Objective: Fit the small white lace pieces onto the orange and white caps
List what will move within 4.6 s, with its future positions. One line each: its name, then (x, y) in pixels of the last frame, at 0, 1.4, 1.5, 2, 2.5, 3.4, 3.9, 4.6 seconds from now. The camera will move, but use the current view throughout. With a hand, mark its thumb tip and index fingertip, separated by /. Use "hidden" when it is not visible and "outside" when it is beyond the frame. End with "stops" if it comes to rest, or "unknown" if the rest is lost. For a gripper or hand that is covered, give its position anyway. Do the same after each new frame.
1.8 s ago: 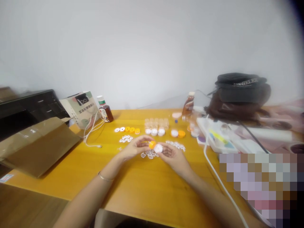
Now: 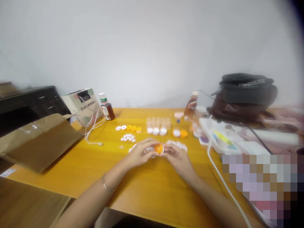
orange round cap: (159, 149) (160, 167) (162, 169) stops
small white lace piece: hidden hidden hidden hidden hidden (168, 150) (168, 147) (154, 156)
left hand: (158, 153)/(162, 144) (160, 176)/(164, 168) (161, 177)/(164, 164) (152, 157)/(154, 155) (152, 156)/(152, 158) (159, 155)/(166, 152) (164, 159)/(168, 157) (155, 150)/(156, 149)
right hand: (160, 153)/(160, 146) (174, 142)/(175, 145) (176, 141)/(177, 143) (167, 150)/(167, 151) (172, 145)/(174, 148) (169, 149)/(170, 150) (167, 148)/(168, 148) (158, 157)/(151, 153)

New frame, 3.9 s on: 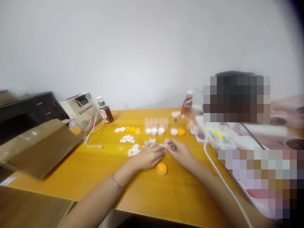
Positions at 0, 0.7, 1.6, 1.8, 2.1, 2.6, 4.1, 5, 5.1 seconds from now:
small white lace piece: (166, 146) (153, 155) (159, 145) (159, 145) (157, 147) (157, 149) (160, 146) (161, 143) (160, 143)
left hand: (162, 158)/(166, 156) (154, 150)/(155, 149) (154, 143)/(153, 139) (156, 147)/(156, 140) (155, 148)/(158, 143) (156, 150)/(160, 146) (149, 142)/(152, 139) (145, 151)/(146, 150) (145, 149)/(146, 149)
right hand: (165, 147)/(166, 147) (156, 156)/(149, 152) (161, 145)/(159, 145) (160, 147)/(158, 144) (159, 151)/(156, 147) (158, 151)/(156, 150) (162, 147)/(163, 144) stops

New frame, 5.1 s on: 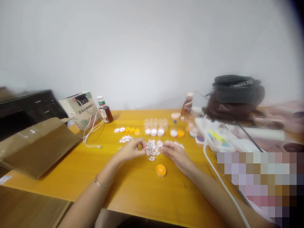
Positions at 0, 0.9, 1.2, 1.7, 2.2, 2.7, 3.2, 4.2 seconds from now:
orange round cap: (161, 170) (161, 170) (161, 170) (161, 170) (161, 170) (161, 170) (161, 170) (159, 162)
small white lace piece: (159, 144) (156, 148) (156, 150) (156, 150) (156, 151) (156, 153) (157, 150) (157, 155)
left hand: (145, 150)/(145, 150) (152, 146)/(155, 145) (154, 149)/(156, 145) (153, 150)/(158, 147) (154, 150)/(160, 147) (156, 152)/(161, 149) (157, 149)/(157, 148) (158, 156)/(159, 155)
right hand: (162, 148)/(162, 144) (159, 152)/(158, 148) (158, 153)/(158, 150) (158, 153)/(158, 149) (159, 152)/(160, 151) (158, 153)/(159, 153) (158, 153)/(158, 154) (158, 165)/(161, 162)

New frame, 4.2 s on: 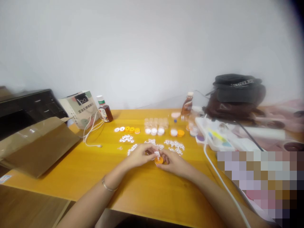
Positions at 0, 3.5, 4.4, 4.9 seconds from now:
left hand: (159, 155)/(159, 154) (140, 154)/(144, 124) unknown
right hand: (158, 164)/(161, 161) (172, 149)/(172, 116) unknown

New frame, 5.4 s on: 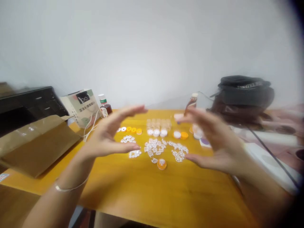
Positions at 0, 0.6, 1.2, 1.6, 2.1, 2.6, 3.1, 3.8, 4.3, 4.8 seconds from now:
orange round cap: (162, 165) (162, 165) (162, 165) (162, 166) (163, 163) (162, 162) (163, 162) (162, 161) (165, 156) (165, 153)
small white lace piece: (162, 162) (162, 162) (162, 162) (162, 162) (163, 160) (162, 158) (162, 158) (162, 157) (165, 153) (164, 150)
clear plastic cover: hidden hidden hidden hidden hidden hidden hidden (147, 124) (147, 123) (162, 147)
left hand: (128, 149)/(128, 114) (149, 165)/(153, 145) (147, 161)/(150, 143) (149, 161)/(152, 144) (149, 158)/(152, 147) (156, 163)/(160, 153) (160, 163)/(162, 162) (147, 127)/(147, 123) (151, 124)/(150, 122) (159, 146)/(159, 139)
right hand: (188, 158)/(193, 113) (170, 165)/(166, 141) (170, 167)/(165, 145) (164, 172)/(162, 161) (163, 166)/(162, 161) (162, 165)/(160, 158) (162, 165)/(160, 159) (163, 163)/(162, 159) (164, 159)/(164, 153) (163, 156)/(162, 150)

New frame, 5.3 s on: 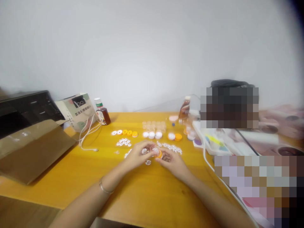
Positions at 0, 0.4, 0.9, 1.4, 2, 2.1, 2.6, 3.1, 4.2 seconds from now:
orange round cap: (159, 155) (158, 156) (159, 158) (158, 159) (154, 162) (155, 161) (157, 160) stops
clear plastic cover: (156, 151) (155, 152) (155, 154) (154, 155) (150, 157) (151, 156) (153, 156) stops
left hand: (157, 153)/(157, 146) (156, 153)/(155, 148) (155, 154)/(156, 148) (154, 154)/(156, 155) (149, 157)/(155, 152) (149, 157)/(154, 153) (156, 157)/(155, 157) (146, 145)/(143, 121) (155, 155)/(156, 149)
right hand: (155, 158)/(155, 152) (155, 159)/(153, 155) (156, 161)/(152, 158) (155, 161)/(153, 162) (151, 164)/(151, 164) (152, 164)/(150, 163) (153, 163)/(153, 162) (154, 161)/(152, 162) (153, 161)/(150, 159)

